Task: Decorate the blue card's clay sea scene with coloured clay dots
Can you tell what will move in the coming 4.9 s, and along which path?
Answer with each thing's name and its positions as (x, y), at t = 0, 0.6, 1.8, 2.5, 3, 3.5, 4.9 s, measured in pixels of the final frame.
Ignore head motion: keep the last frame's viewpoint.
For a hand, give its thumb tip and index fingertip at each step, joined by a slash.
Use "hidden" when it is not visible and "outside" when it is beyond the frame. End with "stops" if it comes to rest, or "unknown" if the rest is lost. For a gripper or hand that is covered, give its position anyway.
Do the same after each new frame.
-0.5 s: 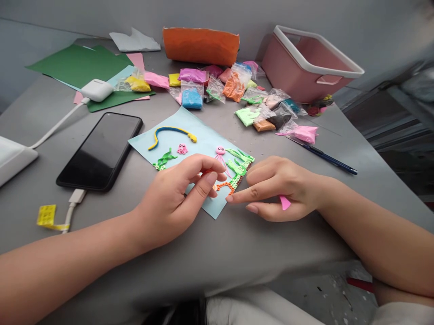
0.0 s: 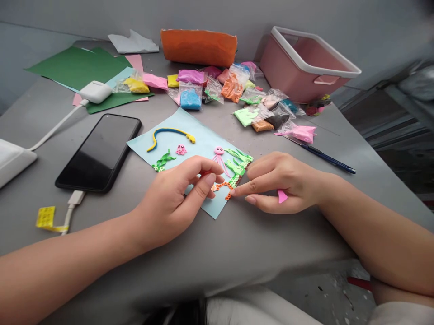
pink plastic sculpting tool: (282, 196) (290, 215) (306, 198) (296, 204) (298, 228) (326, 229) (330, 230)
small lump of orange clay: (219, 179) (226, 198) (226, 190) hidden hidden (204, 191) hidden
left hand: (214, 176)/(220, 179) (229, 207)/(234, 175) (227, 197)/(237, 185) (224, 188)/(239, 191) (243, 204)/(250, 205) (242, 210)/(240, 202) (231, 182)/(225, 220)
right hand: (247, 196)/(231, 201) (237, 199)/(229, 193) (253, 181)/(247, 187) (247, 191)/(245, 194) (242, 195)/(231, 196) (279, 205)/(239, 185) (324, 258)/(278, 228)

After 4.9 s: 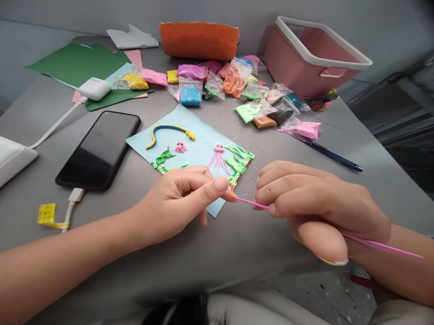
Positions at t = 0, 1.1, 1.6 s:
pink plastic sculpting tool: (332, 232) (272, 189) (273, 189)
left hand: (229, 181)/(223, 219) (211, 185)/(211, 186) (216, 197)/(213, 190)
right hand: (324, 262)/(277, 228) (237, 184)/(254, 199) (238, 185)/(250, 201)

